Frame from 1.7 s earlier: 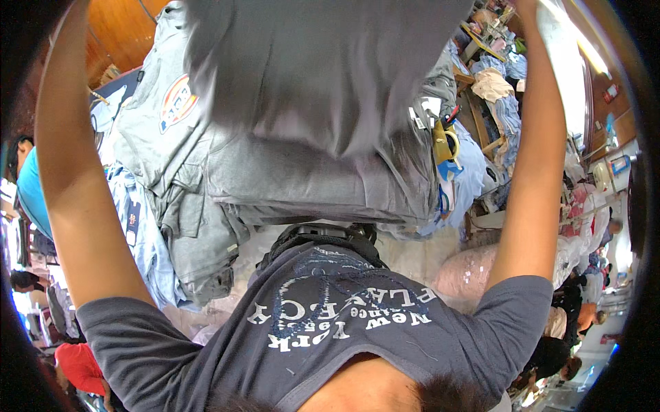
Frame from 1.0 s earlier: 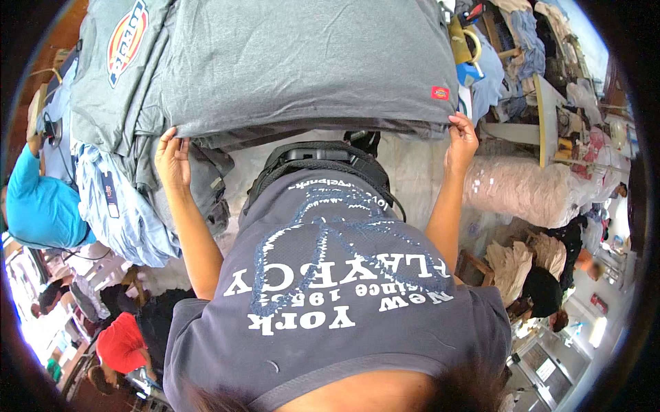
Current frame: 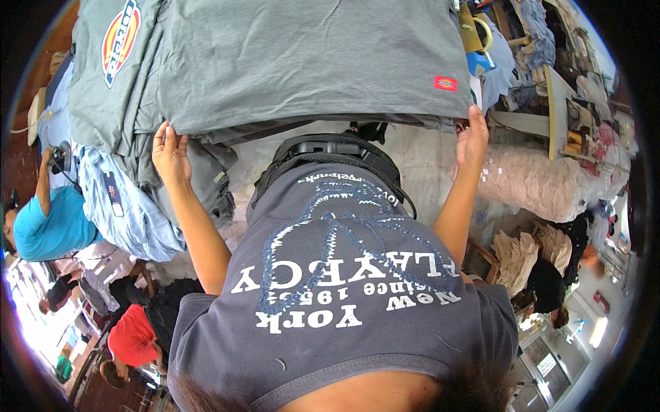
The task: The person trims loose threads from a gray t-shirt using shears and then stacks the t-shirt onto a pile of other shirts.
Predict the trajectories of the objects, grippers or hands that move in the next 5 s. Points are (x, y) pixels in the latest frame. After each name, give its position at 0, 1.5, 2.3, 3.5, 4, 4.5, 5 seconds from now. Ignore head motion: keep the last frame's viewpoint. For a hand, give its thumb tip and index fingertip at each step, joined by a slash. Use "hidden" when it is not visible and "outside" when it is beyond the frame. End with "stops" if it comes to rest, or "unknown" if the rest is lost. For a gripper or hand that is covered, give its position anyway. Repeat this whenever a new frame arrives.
gray sleeveless Dickies logo t-shirt: (309, 54) outside (314, 59) (333, 90) (381, 148) (396, 136) (373, 107)
gray sleeveless t-shirt with plain back: (312, 67) (312, 67) (312, 67) (312, 67) (320, 41) (331, 30) (311, 51)
left hand: (169, 129)/(167, 123) outside/(160, 7) (197, 61)/(180, 54) (218, 120)/(219, 111) outside outside (343, 23)/outside
right hand: (473, 111)/(471, 104) outside (421, 63)/(430, 49) (508, 48)/(494, 21) (540, 195)/(531, 157) (511, 209)/(513, 139) (453, 88)/(461, 60)

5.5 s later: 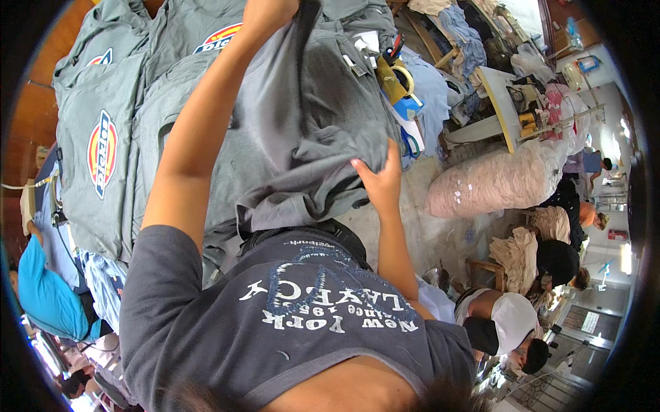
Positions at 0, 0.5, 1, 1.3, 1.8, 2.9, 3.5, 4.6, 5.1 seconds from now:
gray sleeveless Dickies logo t-shirt: (309, 196) (332, 203) (329, 203) (333, 207) (321, 230) (365, 210) (302, 230) (273, 167) (273, 168)
gray sleeveless t-shirt with plain back: (289, 124) (287, 134) (270, 142) (270, 142) (270, 142) (270, 142) (270, 142) hidden hidden
left hand: (299, 0)/outside (288, 107)/(297, 89) (207, 133)/(202, 132) (281, 226)/(265, 219) (243, 241)/(242, 236) (295, 195)/(318, 199) (191, 249)/(204, 238) (145, 96)/(167, 90) (148, 103)/(162, 109)
right hand: (356, 161)/(382, 136) (397, 188)/(413, 171) (419, 168)/(410, 149) (414, 194)/(402, 177) (408, 202)/(399, 197) (504, 205)/(485, 190) (468, 196)/(462, 187) (345, 26)/(322, 38) (335, 34)/(327, 51)

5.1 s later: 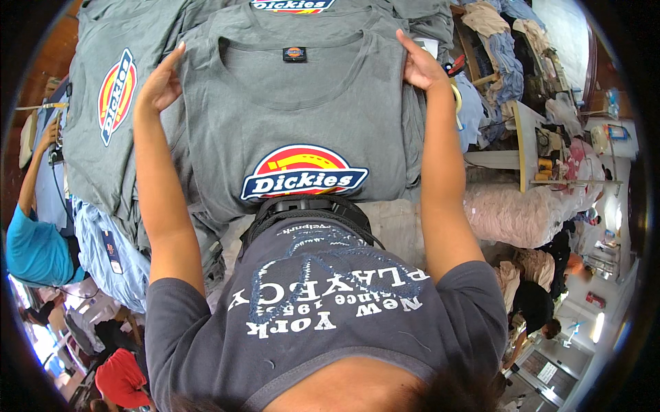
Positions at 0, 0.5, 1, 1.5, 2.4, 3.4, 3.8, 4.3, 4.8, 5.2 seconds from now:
left hand: (182, 48)/(195, 59) (226, 43)/(211, 38) (224, 37)/(207, 38) (258, 146)/(266, 114) (224, 39)/(216, 28) (216, 35)/(198, 42) (209, 28)/(187, 35) (200, 32)/(188, 41) (195, 66)/(196, 72) (185, 66)/(190, 68)
right hand: (402, 33)/(386, 45) (355, 35)/(372, 31) (351, 32)/(370, 30) (325, 143)/(319, 110) (363, 36)/(373, 25) (363, 33)/(372, 33) (371, 27)/(380, 25) (375, 30)/(389, 24) (391, 52)/(395, 59) (403, 47)/(395, 50)

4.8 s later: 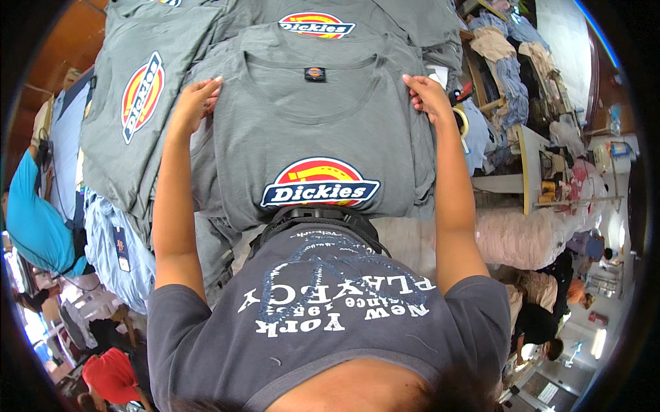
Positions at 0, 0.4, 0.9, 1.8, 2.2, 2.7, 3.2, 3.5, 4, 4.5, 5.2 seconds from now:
gray sleeveless Dickies logo t-shirt: (320, 160) (317, 160) (319, 164) (324, 157) (325, 181) (321, 250) (335, 168) (326, 178) (315, 179) (318, 184) (328, 181)
left hand: (223, 77)/(222, 83) (214, 76)/(219, 79) (217, 68)/(239, 74) (326, 222)/(342, 147) (353, 265)/(374, 195) (112, 264)/(140, 210) (223, 76)/(240, 79) (243, 163)/(240, 149) (261, 215)/(243, 210) (247, 217)/(236, 214) (293, 252)/(296, 240)
right hand: (405, 78)/(409, 85) (416, 73)/(409, 76) (421, 69)/(396, 78) (385, 193)/(328, 146) (361, 242)/(325, 175) (563, 206)/(526, 182) (422, 61)/(424, 75) (306, 49)/(318, 47) (322, 17)/(290, 27) (342, 30)/(306, 33) (357, 38)/(326, 35)

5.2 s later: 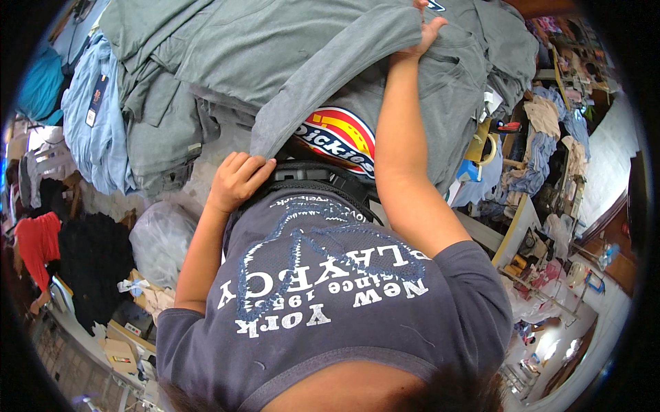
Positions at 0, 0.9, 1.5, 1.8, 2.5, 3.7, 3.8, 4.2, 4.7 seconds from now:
gray sleeveless Dickies logo t-shirt: (340, 118) (321, 99) (324, 104) (356, 118) (336, 102) (323, 101) (323, 100) (316, 100) (316, 103)
left hand: (264, 174)/(273, 162) (215, 44)/(223, 19) (464, 71)/(450, 77) outside/(515, 45) outside outside outside (313, 0)/outside (191, 89)/(181, 75)
right hand: (442, 19)/outside (399, 28)/(395, 24) (349, 178)/(372, 165) (359, 161)/(391, 148) (402, 185)/(414, 190) (375, 186)/(377, 184) (375, 184)/(378, 183) (402, 195)/(404, 193) (448, 204)/(451, 195)

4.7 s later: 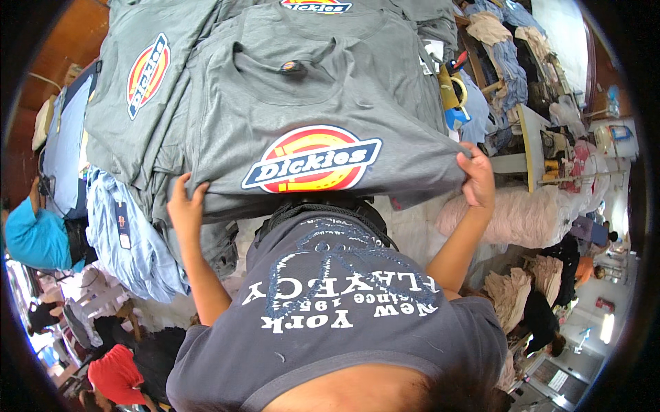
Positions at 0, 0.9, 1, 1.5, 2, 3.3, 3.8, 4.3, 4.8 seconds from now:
gray sleeveless Dickies logo t-shirt: (309, 142) (309, 148) (316, 154) (314, 145) (312, 144) (312, 139) stops
left hand: (204, 183)/(189, 176) (217, 67)/(208, 65) (194, 71)/(184, 71) (237, 47)/(224, 51) (230, 45)/(220, 47) (232, 40)/(218, 42) (223, 29)/(215, 33) (252, 49)/(249, 44) (263, 98)/(248, 72)
right hand: (456, 156)/(454, 148) (401, 63)/(401, 59) (438, 75)/(438, 69) (380, 51)/(385, 49) (366, 41)/(375, 39) (366, 31)/(377, 30) (376, 28)/(386, 28) (346, 56)/(348, 44) (354, 99)/(361, 73)

